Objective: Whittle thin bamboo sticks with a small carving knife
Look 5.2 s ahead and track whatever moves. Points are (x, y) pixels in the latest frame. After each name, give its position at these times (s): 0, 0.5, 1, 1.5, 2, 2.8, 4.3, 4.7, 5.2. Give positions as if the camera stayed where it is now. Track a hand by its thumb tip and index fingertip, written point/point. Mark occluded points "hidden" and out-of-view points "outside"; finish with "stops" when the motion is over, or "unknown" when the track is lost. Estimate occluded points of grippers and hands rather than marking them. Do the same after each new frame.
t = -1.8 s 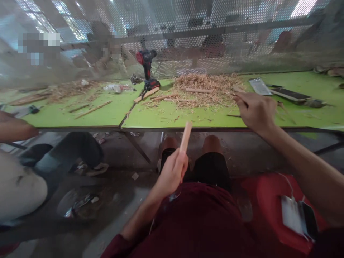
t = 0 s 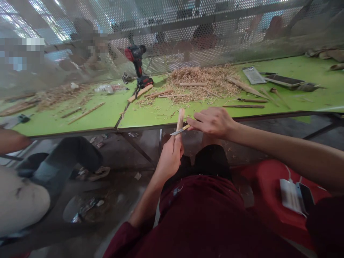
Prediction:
flat bamboo stick with blue marking: (179, 130) (177, 130) (181, 142) (182, 139) (184, 135) (178, 139) (180, 147) (178, 141) (179, 142)
small carving knife: (185, 128) (185, 126) (199, 120) (190, 134) (192, 131) (186, 130) (220, 88) (189, 128) (190, 127)
left hand: (181, 134)/(182, 147) (180, 136)/(179, 150) (182, 148)/(183, 163) (184, 145)/(184, 159) (183, 144)/(185, 158) (180, 147)/(180, 161) (180, 155)/(179, 171) (178, 148)/(179, 162) (181, 149)/(180, 163)
right hand: (187, 129)/(189, 122) (188, 117)/(194, 111) (202, 118)/(199, 117) (194, 132)/(193, 130) (199, 129)/(193, 129) (193, 121)/(191, 119) (214, 89)/(213, 91) (191, 130)/(190, 128) (191, 129)/(192, 123)

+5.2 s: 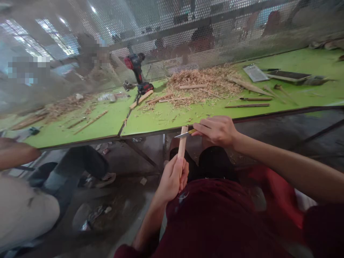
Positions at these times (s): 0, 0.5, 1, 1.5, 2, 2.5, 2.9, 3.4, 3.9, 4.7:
flat bamboo stick with blue marking: (182, 148) (181, 157) (180, 149) (176, 148) (177, 145) (177, 145) (179, 146) (201, 157) (181, 137) (157, 119)
small carving knife: (191, 132) (218, 77) (188, 142) (207, 119) (184, 146) (208, 138) (205, 143) (210, 127) (190, 145) (167, 122)
left hand: (183, 156)/(184, 170) (177, 166)/(179, 181) (180, 157)/(184, 172) (178, 154)/(181, 168) (179, 151)/(181, 164) (178, 146)/(187, 153) (190, 152)/(194, 147) (206, 169)/(201, 177) (194, 149)/(190, 163) (169, 122)/(168, 143)
right hand: (193, 133)/(194, 127) (209, 82)/(215, 89) (190, 146)/(188, 143) (203, 120)/(198, 121) (187, 143)/(185, 139) (205, 134)/(201, 142) (199, 148)/(198, 153) (202, 131)/(204, 135) (189, 139)/(193, 147) (165, 109)/(170, 115)

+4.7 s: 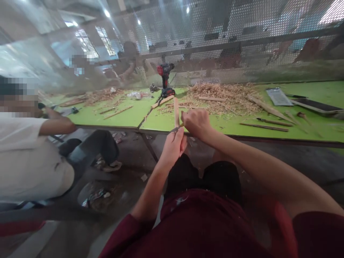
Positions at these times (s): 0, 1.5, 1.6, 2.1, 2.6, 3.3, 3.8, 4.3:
flat bamboo stick with blue marking: (177, 120) (211, 140) (194, 133) (198, 135) (197, 138) (193, 135) (189, 136) (199, 136)
small carving knife: (182, 125) hidden hidden (201, 128) (200, 125) (199, 122) (199, 134) (199, 146)
left hand: (187, 125)/(181, 143) (205, 144)/(197, 156) (200, 145)/(194, 158) (205, 144)/(198, 156) (197, 149)/(192, 160) (196, 145)/(188, 155) (187, 148)/(183, 159) (208, 147)/(200, 159)
right hand: (184, 114)/(186, 120) (208, 96)/(209, 101) (218, 94)/(221, 98) (206, 120)/(207, 128) (220, 101)/(224, 106) (205, 116)/(203, 120) (222, 104)/(224, 106) (205, 140)/(203, 145)

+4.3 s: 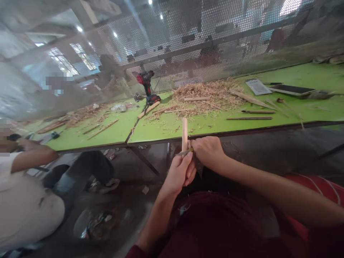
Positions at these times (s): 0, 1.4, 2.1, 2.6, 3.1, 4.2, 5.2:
flat bamboo stick with blue marking: (185, 141) (188, 139) (189, 140) (190, 141) (198, 144) (205, 149) (209, 150)
small carving knife: (190, 150) hidden (208, 126) (195, 148) hidden hidden hidden
left hand: (196, 151)/(191, 164) (195, 146)/(192, 154) unknown

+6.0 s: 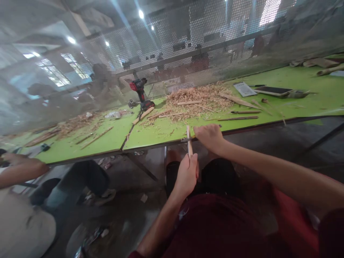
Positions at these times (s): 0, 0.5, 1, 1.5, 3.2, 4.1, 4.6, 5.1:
flat bamboo stick with blue marking: (190, 145) (195, 144) (197, 148) (187, 142) (183, 142) (177, 139) (175, 138) (181, 145)
small carving knife: (195, 138) (211, 121) (205, 126) (196, 151) hidden (184, 147) hidden hidden
left hand: (199, 151)/(195, 164) (203, 159)/(197, 164) (203, 158)/(199, 169) (197, 152)/(193, 163) (186, 146)/(181, 158) unknown
right hand: (201, 129)/(199, 133) (199, 119)/(211, 131) (191, 127)/(203, 137) (197, 147)/(199, 149) unknown

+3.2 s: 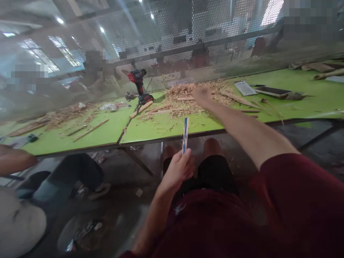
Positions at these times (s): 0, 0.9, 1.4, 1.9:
flat bamboo stick with blue marking: (185, 138) (179, 135) (176, 133) (182, 142)

